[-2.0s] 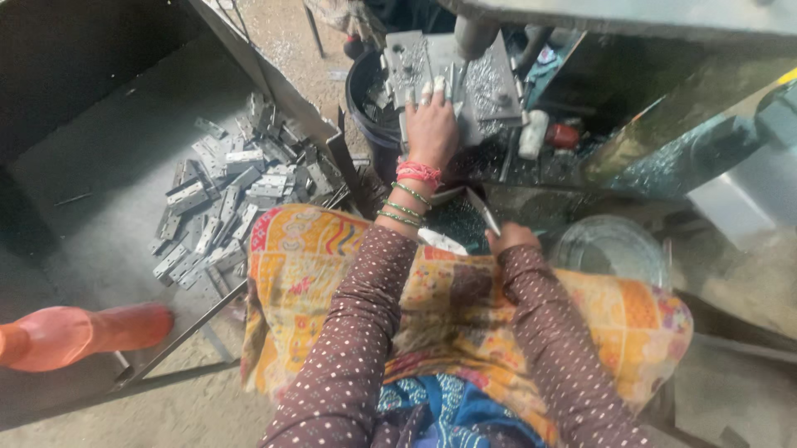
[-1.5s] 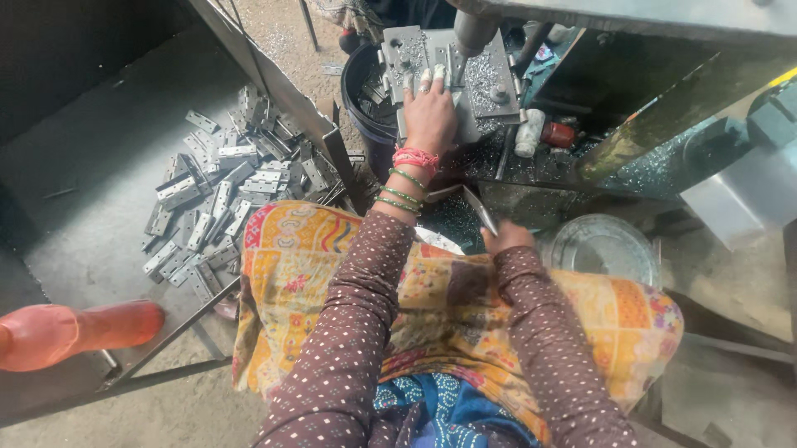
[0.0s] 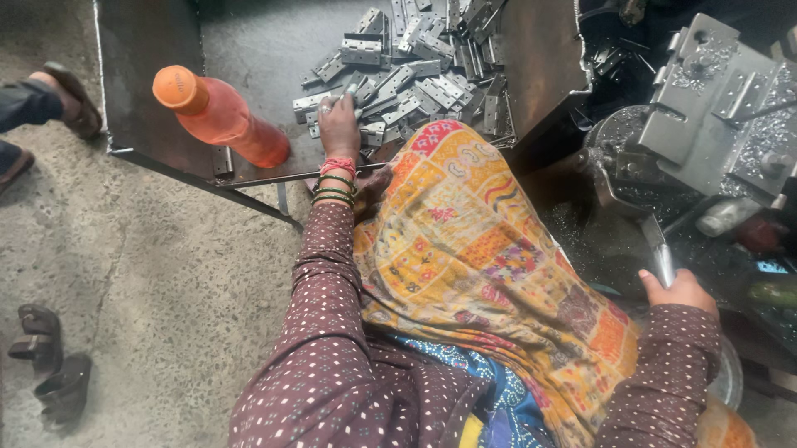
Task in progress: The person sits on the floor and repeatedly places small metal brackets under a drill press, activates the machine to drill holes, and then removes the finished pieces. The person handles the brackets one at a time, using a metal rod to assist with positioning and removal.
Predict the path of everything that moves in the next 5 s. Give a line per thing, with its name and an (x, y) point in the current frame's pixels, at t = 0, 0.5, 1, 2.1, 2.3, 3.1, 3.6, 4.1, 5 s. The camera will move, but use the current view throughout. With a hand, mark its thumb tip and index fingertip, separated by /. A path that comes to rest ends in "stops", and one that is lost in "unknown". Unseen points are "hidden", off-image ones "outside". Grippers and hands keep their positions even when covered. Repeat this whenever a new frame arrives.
metal drill press lever handle: (661, 258) (657, 264) (662, 258) (648, 259) (660, 248) (628, 269) (631, 265) (666, 261) (665, 258)
small steel hinge bracket: (339, 100) (339, 86) (683, 65) (709, 123) (710, 122) (717, 111) (730, 97) (696, 160) (697, 165)
left hand: (346, 113)/(349, 92) (357, 93)/(357, 82) (668, 114)/(697, 97) (715, 161)/(714, 139) (709, 157)/(714, 138) (707, 146)/(710, 133) (721, 135)/(714, 129) (687, 199)/(711, 173) (696, 191)/(728, 153)
right hand: (643, 274)/(673, 284) (638, 276)/(666, 284) (645, 275)/(671, 283) (631, 275)/(642, 287) (642, 270)/(660, 279) (619, 285)/(625, 298) (620, 280)/(631, 293) (653, 273)/(672, 283) (652, 275)/(671, 280)

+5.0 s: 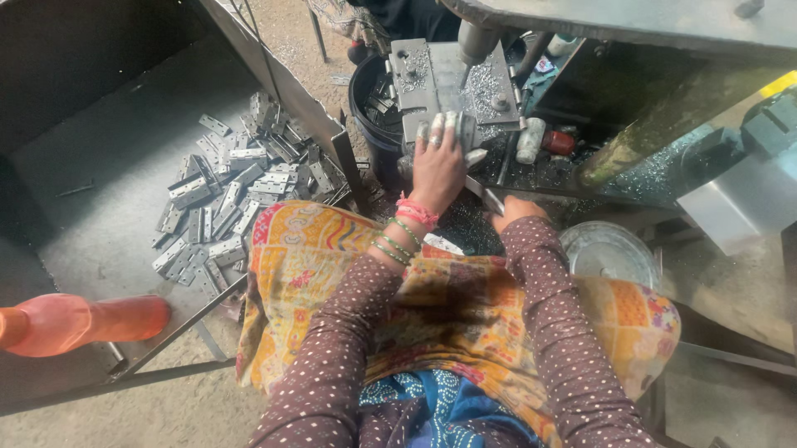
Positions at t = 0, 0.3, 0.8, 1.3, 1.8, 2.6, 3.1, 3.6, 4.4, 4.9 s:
small steel hinge bracket: (461, 129) (452, 101) (452, 98) (451, 101) (449, 83) (445, 73) stops
small steel hinge bracket: hidden hidden hidden hidden hidden hidden hidden (264, 178) (428, 110) (446, 112)
left hand: (459, 148)/(454, 115) (457, 126)/(452, 108) (456, 123)/(451, 114) (457, 119)/(453, 103) (452, 124)/(451, 119) (409, 188)/(411, 163) (258, 186)/(274, 174) (254, 189)/(264, 177) (430, 132)/(426, 108) (450, 136)/(446, 128)
right hand: (489, 216)/(507, 211) (489, 216)/(507, 213) (488, 220)/(505, 217) (484, 230)/(501, 229) (484, 230)/(499, 228) (492, 221)/(514, 215) (492, 222)/(517, 217) (494, 221)/(519, 217) (488, 220)/(510, 216) (483, 225)/(504, 217)

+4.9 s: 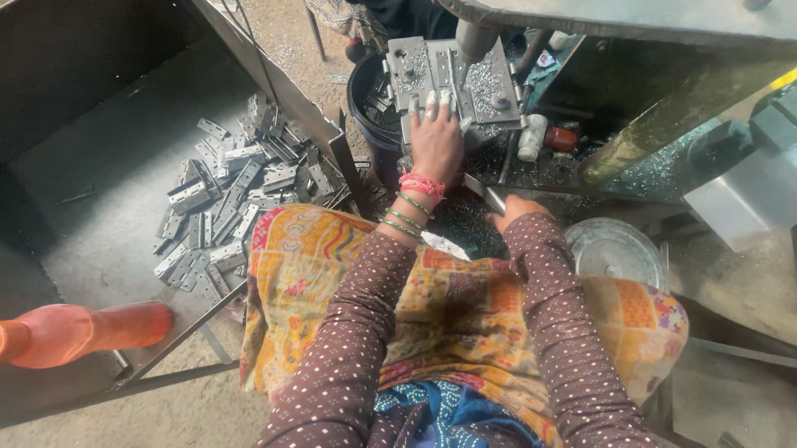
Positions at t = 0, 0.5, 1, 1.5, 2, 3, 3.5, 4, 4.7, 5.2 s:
metal drill press lever handle: (491, 197) (491, 210) (489, 207) (489, 213) (494, 198) (489, 197) (492, 200) (485, 223) (490, 206) (489, 205)
small steel hinge bracket: (450, 103) (450, 103) (449, 80) (451, 70) (481, 145) (449, 101) (454, 97) (448, 95) (449, 76) (444, 65)
left hand: (454, 128)/(450, 120) (452, 125)/(451, 119) (448, 121)/(447, 113) (450, 109)/(450, 110) (469, 159)/(470, 147) (455, 126)/(450, 112) (452, 123)/(450, 115) (447, 121)/(449, 113) (450, 108)/(449, 107) (449, 106)/(448, 106)
right hand: (489, 218)/(511, 210) (490, 224)/(509, 224) (485, 224)/(503, 222) (485, 235)/(503, 236) (488, 216)/(511, 214) (491, 218)/(509, 213) (490, 222)/(509, 221) (486, 239)/(502, 243) (490, 226)/(507, 222) (495, 230)/(512, 233)

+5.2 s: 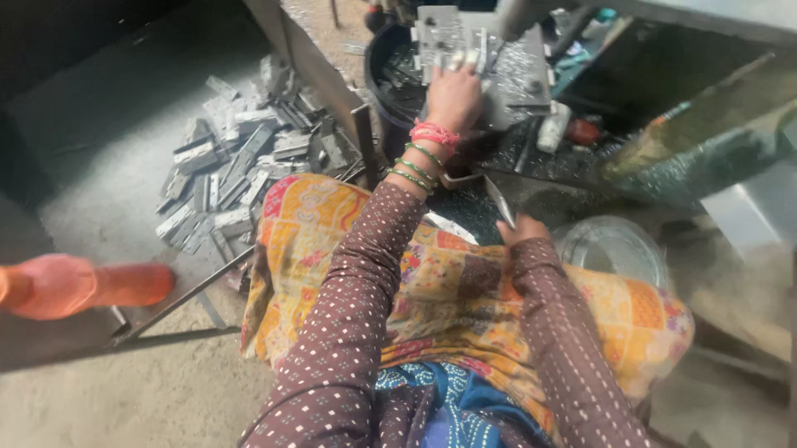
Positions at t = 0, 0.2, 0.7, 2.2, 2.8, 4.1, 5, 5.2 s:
metal drill press lever handle: (499, 203) (510, 203) (518, 206) (508, 196) (504, 194) (500, 204) (506, 199) (500, 210)
small steel hinge bracket: hidden hidden (217, 174) (456, 101) (477, 111) (480, 88) (480, 81) (482, 70)
left hand: (477, 96)/(475, 96) (439, 111)/(438, 93) (234, 175)/(218, 164) (460, 129)/(469, 93) (484, 136)/(482, 118) (484, 118)/(480, 104) (480, 109)/(479, 107) (483, 102)/(480, 100)
right hand: (502, 229)/(518, 235) (501, 224)/(523, 225) (510, 225)/(535, 223) (506, 216)/(525, 212) (503, 219)/(523, 212) (498, 223)/(516, 224) (501, 218)/(520, 222) (498, 226)/(515, 232)

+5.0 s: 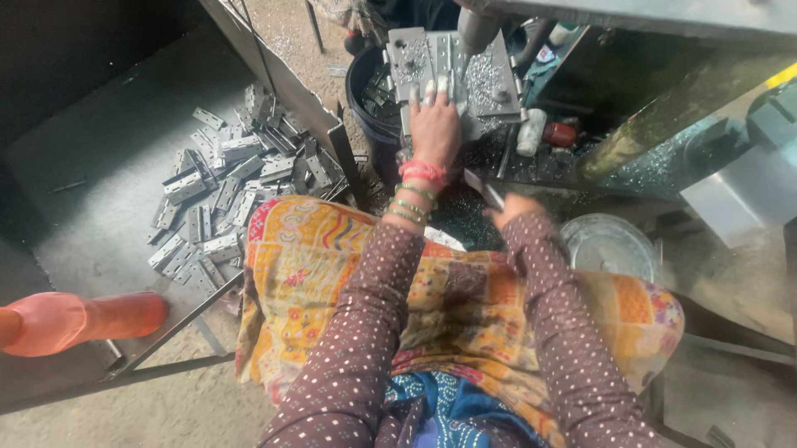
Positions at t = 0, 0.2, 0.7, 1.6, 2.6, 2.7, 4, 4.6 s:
small steel hinge bracket: (447, 82) (448, 72) (448, 62) (460, 100) (451, 87) stops
left hand: (451, 110)/(450, 108) (453, 102)/(451, 101) (457, 98)/(450, 99) (453, 118)/(452, 109) (458, 110)/(451, 92) (456, 109)/(451, 95) stops

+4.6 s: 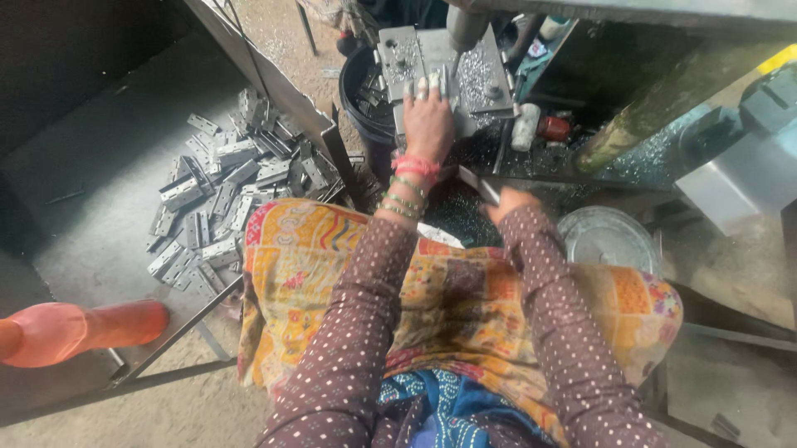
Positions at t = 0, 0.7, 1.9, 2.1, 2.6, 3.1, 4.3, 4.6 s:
metal drill press lever handle: (484, 189) (479, 207) (496, 181) (496, 181) (496, 181) (496, 181) (460, 172) (482, 187)
small steel hinge bracket: (440, 81) (437, 64) hidden hidden hidden hidden (402, 73) (402, 73)
left hand: (444, 105)/(442, 96) (441, 102)/(439, 100) (267, 220)/(272, 203) (237, 189)/(239, 173) (216, 300)/(222, 250) (225, 292)/(244, 241) (266, 262)/(262, 222) (198, 158)/(196, 143)
right hand: (483, 210)/(499, 208) (480, 224)/(497, 226) (628, 294)/(643, 279) (637, 291)/(651, 281) (501, 272)/(500, 244) (467, 327)/(450, 305) (470, 190)/(486, 183) (485, 202)/(505, 199)

